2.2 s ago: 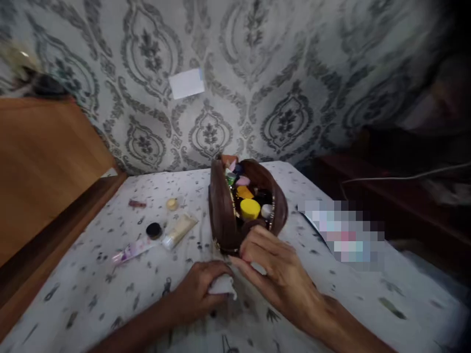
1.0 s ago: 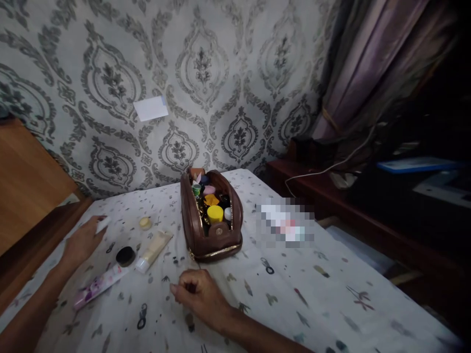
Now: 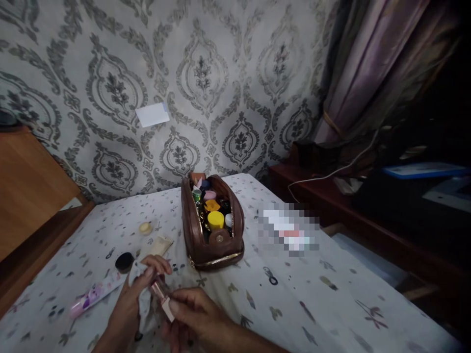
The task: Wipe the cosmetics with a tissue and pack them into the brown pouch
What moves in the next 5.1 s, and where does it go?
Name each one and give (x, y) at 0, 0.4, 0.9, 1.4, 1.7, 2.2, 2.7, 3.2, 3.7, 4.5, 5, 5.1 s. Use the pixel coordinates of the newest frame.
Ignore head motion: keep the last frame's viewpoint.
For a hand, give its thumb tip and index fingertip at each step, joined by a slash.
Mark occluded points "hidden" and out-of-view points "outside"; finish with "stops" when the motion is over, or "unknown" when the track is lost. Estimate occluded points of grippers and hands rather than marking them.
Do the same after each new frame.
white tissue: (141, 286) (154, 282) (154, 279) (150, 270) (166, 280) (151, 277) (150, 277) (169, 296) (154, 286) (158, 278) (155, 286) (150, 290)
rose-gold lipstick: (163, 299) (162, 294) (155, 291) (149, 296) (156, 285) (156, 308) (155, 310) (164, 281) (145, 301) (159, 298) (161, 285) (157, 287)
left hand: (156, 265)/(159, 277) (167, 270)/(166, 277) (163, 267)/(172, 262) (156, 258)/(164, 274) (172, 274)/(175, 255) (160, 266)/(164, 272) (160, 264)/(166, 269) (176, 288)/(178, 263) (155, 271)/(163, 252) (160, 267)/(161, 278) (163, 266)/(169, 268) (161, 265)/(169, 270)
right hand: (169, 302)/(162, 320) (166, 312)/(170, 300) (167, 298)/(167, 304) (159, 312)/(168, 301) (166, 297)/(168, 289) (171, 297)/(171, 293) (161, 320)/(167, 293) (170, 293)/(176, 275) (155, 301)/(162, 283) (153, 315)/(168, 282) (173, 290)/(168, 268) (173, 290)/(168, 268)

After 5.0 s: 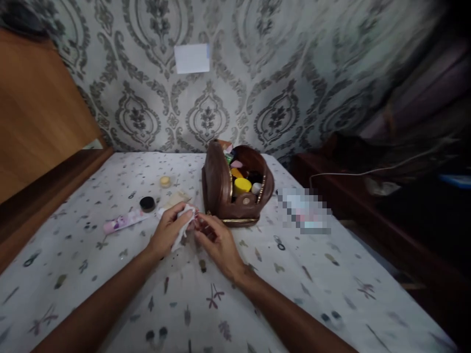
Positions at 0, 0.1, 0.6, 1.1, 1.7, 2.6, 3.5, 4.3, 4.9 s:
white tissue: (184, 225) (180, 227) (180, 231) (180, 222) (194, 231) (171, 221) (190, 231) (198, 243) (192, 236)
rose-gold lipstick: (197, 223) (195, 223) (195, 223) (195, 230) (204, 216) (189, 235) (192, 231) (195, 226) (193, 227)
left hand: (194, 210)/(196, 214) (193, 209)/(195, 216) (191, 209)/(197, 214) (193, 211)/(188, 210) (205, 231)/(205, 229) (181, 216)/(182, 214) (188, 231)/(196, 227) (197, 245)/(201, 244) (191, 234)/(195, 233)
right hand: (196, 232)/(193, 215) (196, 232)/(193, 215) (193, 230)/(191, 216) (192, 231)/(187, 221) (204, 218)/(196, 217) (192, 234)/(181, 232) (194, 230)/(188, 227) (194, 228)/(189, 230) (196, 229)/(189, 218)

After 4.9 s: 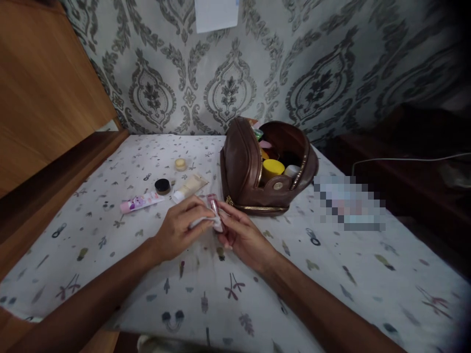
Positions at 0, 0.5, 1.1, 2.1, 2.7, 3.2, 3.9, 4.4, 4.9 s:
white tissue: (213, 222) (193, 205) (217, 230) (201, 215) (201, 225) (206, 230) (205, 229) (207, 230) (192, 205)
rose-gold lipstick: (215, 212) (214, 220) (219, 211) (219, 220) (284, 118) hidden hidden hidden hidden
left hand: (212, 219)/(217, 219) (202, 203)/(204, 202) (217, 229)/(223, 227) (208, 214)/(212, 213) (215, 225)/(215, 226) (216, 228)/(217, 232) (217, 230)/(218, 235) (215, 226)/(218, 231) (198, 201)/(200, 204)
right hand: (218, 213)/(209, 202) (216, 217)/(205, 215) (217, 211)/(207, 207) (218, 213)/(211, 213) (284, 115)/(282, 120) (263, 144)/(268, 130) (282, 112)/(277, 113) (229, 214)/(228, 226) (202, 212)/(198, 216)

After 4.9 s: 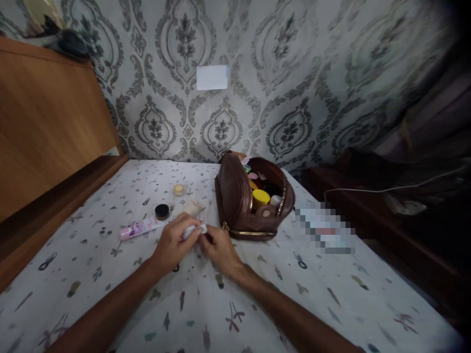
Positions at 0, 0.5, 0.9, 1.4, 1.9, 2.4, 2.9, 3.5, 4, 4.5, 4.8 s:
white tissue: (194, 230) (154, 205) (163, 209) (198, 231) (193, 233) (192, 234) (199, 242) (188, 240) (201, 241) (196, 245) (191, 248)
small jar with black lid: (162, 212) (162, 212) (178, 221) (203, 235) (204, 223) (205, 223) (207, 228) (198, 237) (208, 232) (208, 237) (203, 241)
left hand: (199, 227)/(201, 230) (161, 198)/(162, 197) (168, 210)/(165, 201) (207, 236)/(209, 220) (201, 228)/(196, 235) (187, 215)/(189, 223) (199, 226)/(206, 221) (190, 217)/(190, 213) (209, 239)/(206, 214) (212, 249)/(204, 226) (201, 254)/(195, 226)
right hand: (201, 237)/(196, 242) (200, 240)/(196, 246) (199, 241)/(195, 245) (212, 229)/(201, 235) (203, 234)/(211, 220) (201, 234)/(205, 218) (208, 236)/(200, 225) (207, 232)/(202, 226) (210, 226)/(208, 224) (211, 240)/(203, 231) (214, 249)/(204, 235)

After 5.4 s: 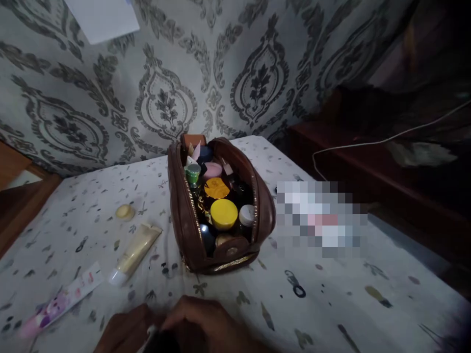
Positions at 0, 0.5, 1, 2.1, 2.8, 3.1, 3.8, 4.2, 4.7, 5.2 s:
white tissue: (133, 339) (140, 339) (147, 326) (230, 302) (230, 301) (229, 303) (173, 350) (100, 276) (106, 293) outside
small jar with black lid: outside (168, 339) outside (299, 253) (218, 176) (216, 180) stops
cream tube with white cap: (136, 253) (136, 253) (136, 253) (136, 253) (136, 253) (136, 253) (136, 253) (136, 253) (118, 260) (138, 336)

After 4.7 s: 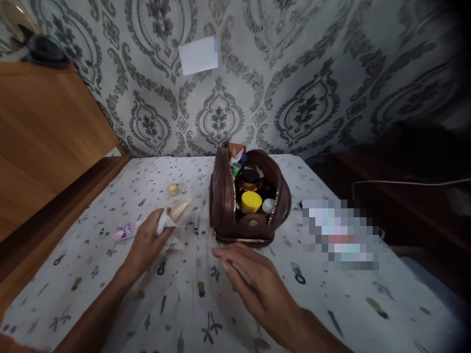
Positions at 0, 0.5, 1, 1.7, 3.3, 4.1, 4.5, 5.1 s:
white tissue: (167, 227) (141, 249) (184, 279) (175, 232) (198, 284) (180, 244) (197, 278) (181, 247)
cream tube with white cap: (177, 211) (188, 250) (190, 245) (174, 275) (195, 257) (195, 265) (198, 255) (197, 271)
left hand: (173, 223)/(172, 211) (154, 243)/(157, 225) (185, 260)/(195, 234) (168, 230)/(177, 221) (194, 293)/(207, 270) (175, 248)/(185, 232) (188, 279)/(202, 266) (176, 253)/(185, 235)
right hand: (226, 261)/(210, 251) (190, 239)/(180, 239) (191, 245)/(174, 239) (171, 271)/(171, 256) (198, 243)/(182, 251) (197, 243)/(190, 245) (200, 240)/(191, 245) (199, 243)/(189, 249)

